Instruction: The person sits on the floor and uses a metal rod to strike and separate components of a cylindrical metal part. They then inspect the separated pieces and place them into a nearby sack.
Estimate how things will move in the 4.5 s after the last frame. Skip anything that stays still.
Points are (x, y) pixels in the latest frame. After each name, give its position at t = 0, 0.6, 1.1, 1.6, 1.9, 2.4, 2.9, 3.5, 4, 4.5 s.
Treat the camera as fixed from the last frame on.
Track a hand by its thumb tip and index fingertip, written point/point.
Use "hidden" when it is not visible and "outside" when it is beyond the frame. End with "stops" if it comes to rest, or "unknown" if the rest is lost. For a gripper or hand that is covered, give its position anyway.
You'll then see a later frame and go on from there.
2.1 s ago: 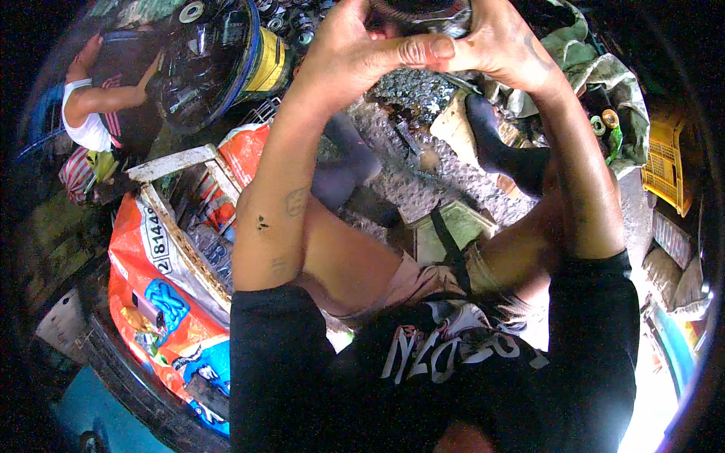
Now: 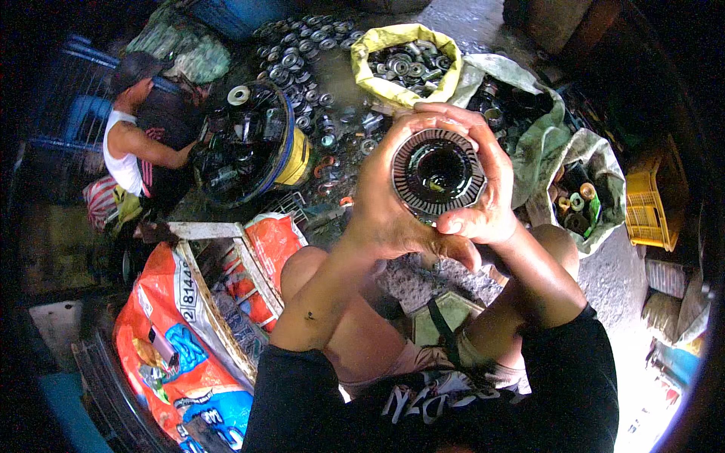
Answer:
black metal oil filter casing: (437, 176) (445, 178) (422, 152) (423, 172) (422, 174) (309, 137) (225, 184) (252, 169) (311, 149) (374, 137)
red-brown pleated filter element: (437, 173) (445, 176) (423, 150) (427, 171) (426, 172) (309, 131) (225, 180) (252, 166) (312, 146) (377, 134)
knife with green wrapped handle: hidden hidden hidden hidden hidden hidden (336, 214) (368, 188) (448, 125) (458, 160)
left hand: (468, 273)/(443, 118) (487, 252)/(456, 129) (450, 186)/(432, 113) (447, 200)/(433, 139) (446, 207)/(426, 152) (345, 150)/(322, 123) (248, 180)/(227, 164) (287, 176)/(241, 141) (344, 154)/(299, 115) (387, 151)/(379, 103)
right hand: (425, 236)/(433, 104) (428, 234)/(442, 108) (459, 178)/(451, 154) (449, 211)/(444, 180) (448, 211)/(444, 181) (447, 129)/(448, 120) (311, 226)/(318, 217) (339, 213)/(352, 207) (438, 157)/(441, 113) (497, 186)/(489, 144)

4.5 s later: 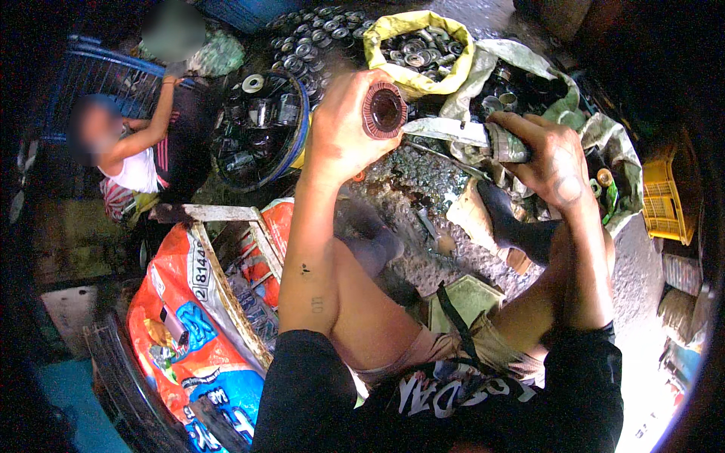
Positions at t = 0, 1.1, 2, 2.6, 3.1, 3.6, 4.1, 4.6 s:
black metal oil filter casing: (381, 112) (412, 116) (387, 103) (353, 104) (343, 98) (342, 89) (356, 81) (344, 85)
red-brown pleated filter element: (384, 110) (416, 115) (391, 97) (355, 96) (344, 90) (341, 80) (356, 72) (344, 72)
knife with green wrapped handle: (467, 135) (479, 148) (454, 133) (415, 120) (402, 109) (394, 100) (402, 91) (417, 100)
left hand: (395, 127)/(384, 79) (410, 130)/(421, 89) (401, 112)/(389, 78) (377, 100)/(348, 82) (373, 89)/(338, 80) (378, 73)/(346, 77) (386, 76)/(365, 70) (378, 81)/(338, 64)
right hand: (508, 161)/(497, 118) (507, 169)/(509, 142) (471, 159)/(486, 136) (437, 151)/(450, 132) (422, 144)/(441, 123) (405, 138)/(432, 117) (411, 133)/(439, 110) (442, 135)/(453, 103)

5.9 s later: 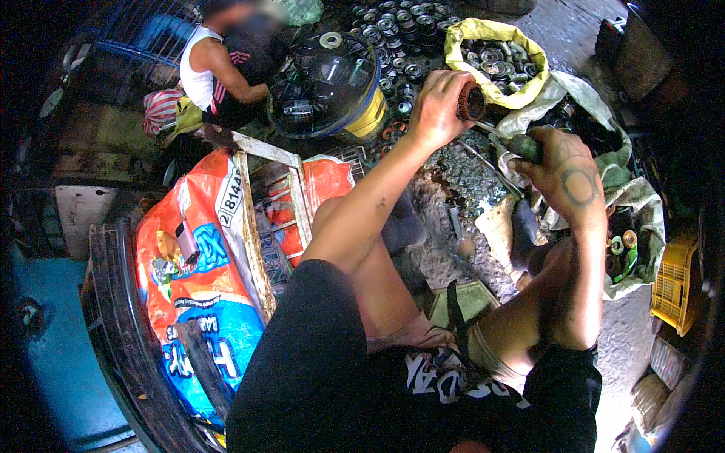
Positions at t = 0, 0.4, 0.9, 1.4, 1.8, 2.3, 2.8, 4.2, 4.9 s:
black metal oil filter casing: (463, 102) (444, 80) (435, 65) (442, 62) (437, 75) (464, 110) (487, 127) (501, 193) (506, 197)
red-brown pleated filter element: (471, 102) (448, 72) (440, 58) (446, 52) (439, 66) (470, 102) (495, 122) (517, 196) (530, 195)
knife with green wrapped handle: (505, 139) (479, 114) (472, 97) (477, 89) (521, 106) (515, 175) hidden hidden hidden
left hand: (468, 117)/(470, 80) (458, 81)/(439, 55) (446, 64)/(427, 54) (446, 58)/(428, 55) (467, 89)/(434, 51) (487, 134)/(474, 85) (500, 149)/(485, 105) (489, 241)/(525, 184) (511, 247)/(540, 185)
right hand: (519, 166)/(531, 137) (490, 151)/(513, 133) (486, 136)/(508, 124) (484, 132)/(510, 118) (513, 126)/(538, 112) (508, 191)/(525, 183) (526, 131)/(529, 123) (509, 218)/(512, 172) (518, 214)/(524, 165)

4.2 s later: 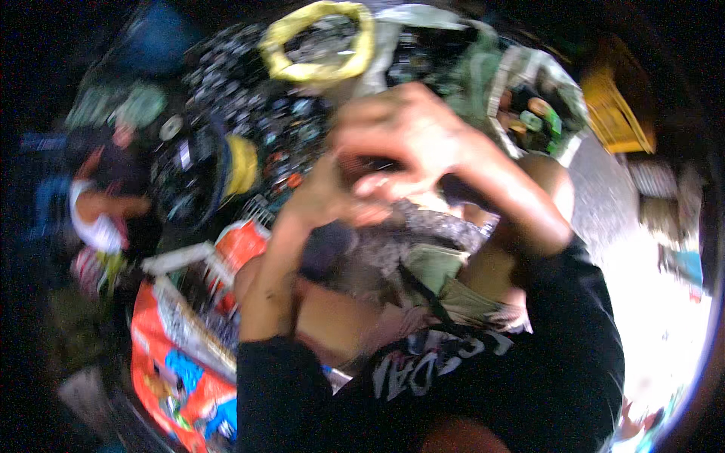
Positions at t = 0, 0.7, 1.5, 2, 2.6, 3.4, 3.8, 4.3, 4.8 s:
black metal oil filter casing: (365, 170) (366, 174) (375, 150) (384, 171) (359, 157) (185, 148) (146, 175) hidden hidden
red-brown pleated filter element: (374, 166) (382, 158) (375, 130) (431, 65) (457, 50) hidden hidden hidden hidden
left hand: (381, 222)/(385, 144) (397, 217)/(394, 136) (398, 162)/(356, 102) (403, 205)/(391, 146) (395, 185)/(358, 116) (208, 139)/(182, 131) (148, 182)/(136, 166) (137, 182)/(135, 166) (150, 179)/(143, 165)
right hand: (366, 199)/(346, 152) (376, 187)/(355, 136) (340, 135)/(377, 107) (424, 34)/(415, 31) (466, 27)/(460, 26) (480, 50)/(490, 32) (431, 49)/(438, 32) (414, 52)/(422, 37) (412, 58)/(421, 42)

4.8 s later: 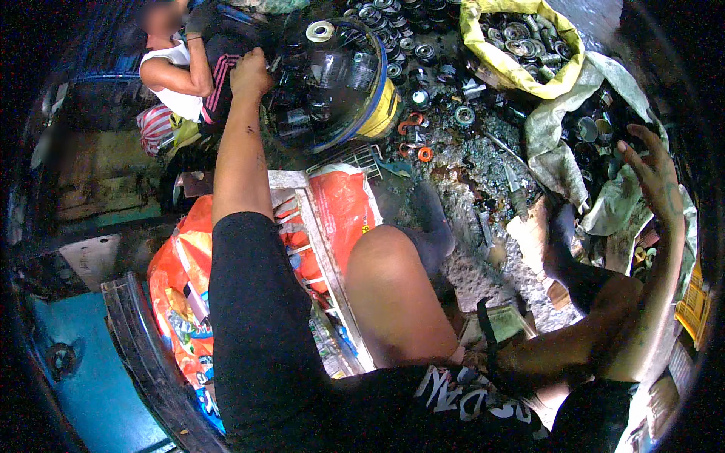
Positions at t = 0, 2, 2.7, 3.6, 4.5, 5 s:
knife with green wrapped handle: (514, 188) (514, 188) (514, 188) (491, 193) (433, 177) (437, 176)
long metal rod: (510, 153) (510, 153) (510, 153) (510, 153) (525, 161) (515, 169)
small black oil filter: hidden (426, 115) (434, 170) (428, 172) stops
left hand: (263, 75)/(261, 57) (422, 119)/(411, 107) (437, 161)/(430, 163) (423, 154)/(427, 156) (423, 189)/(424, 177) (427, 185)/(424, 180)
right hand: (624, 145)/(632, 130) (572, 193)/(592, 171) (543, 228)/(549, 232) (489, 202)/(490, 207) (550, 189)/(559, 178) (541, 189)/(551, 184)

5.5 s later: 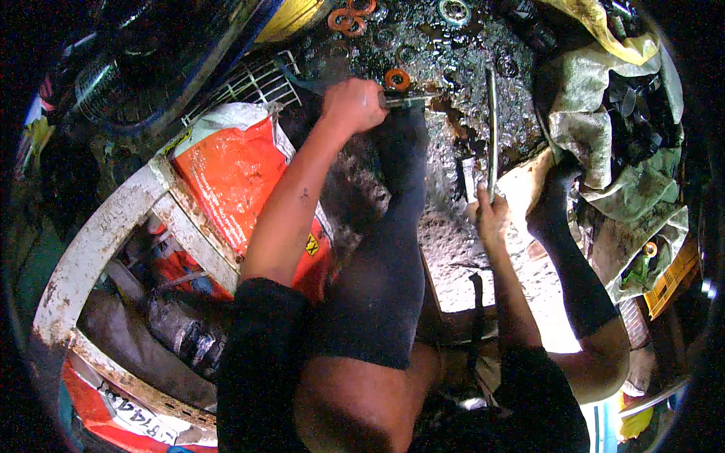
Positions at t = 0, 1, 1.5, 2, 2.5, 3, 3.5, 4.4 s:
knife with green wrapped handle: (401, 101) (400, 98) (407, 93) (412, 90) (388, 81) (394, 71) (404, 96) (417, 87)
long metal rod: (493, 134) (442, 132) (450, 119) (452, 121) (534, 140) (497, 137) (494, 140) (484, 123)
left hand: (381, 108)/(373, 99) (377, 105)/(369, 96) (382, 98)/(373, 92) (389, 98)/(382, 92) (374, 98)/(371, 77) (390, 81)/(374, 91) (385, 108)/(373, 95) (384, 104)/(376, 95)
right hand: (478, 188)/(478, 199) (435, 203)/(436, 209) (437, 193)/(439, 205) (468, 185)/(471, 194) (493, 197)/(494, 216) (469, 204)/(467, 219) (467, 205)/(468, 222) (465, 187)/(469, 188)

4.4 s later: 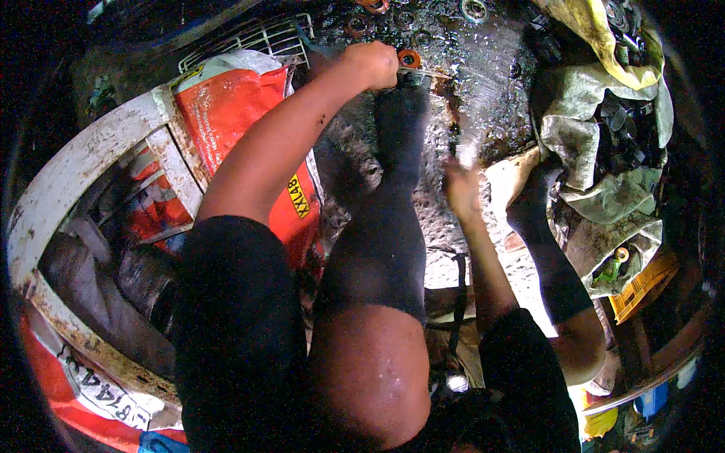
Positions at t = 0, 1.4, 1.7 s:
long metal rod: (473, 113) (601, 161) (597, 209)
right hand: (449, 171)/(452, 172) (504, 165)/(499, 181) (478, 175)/(474, 172)

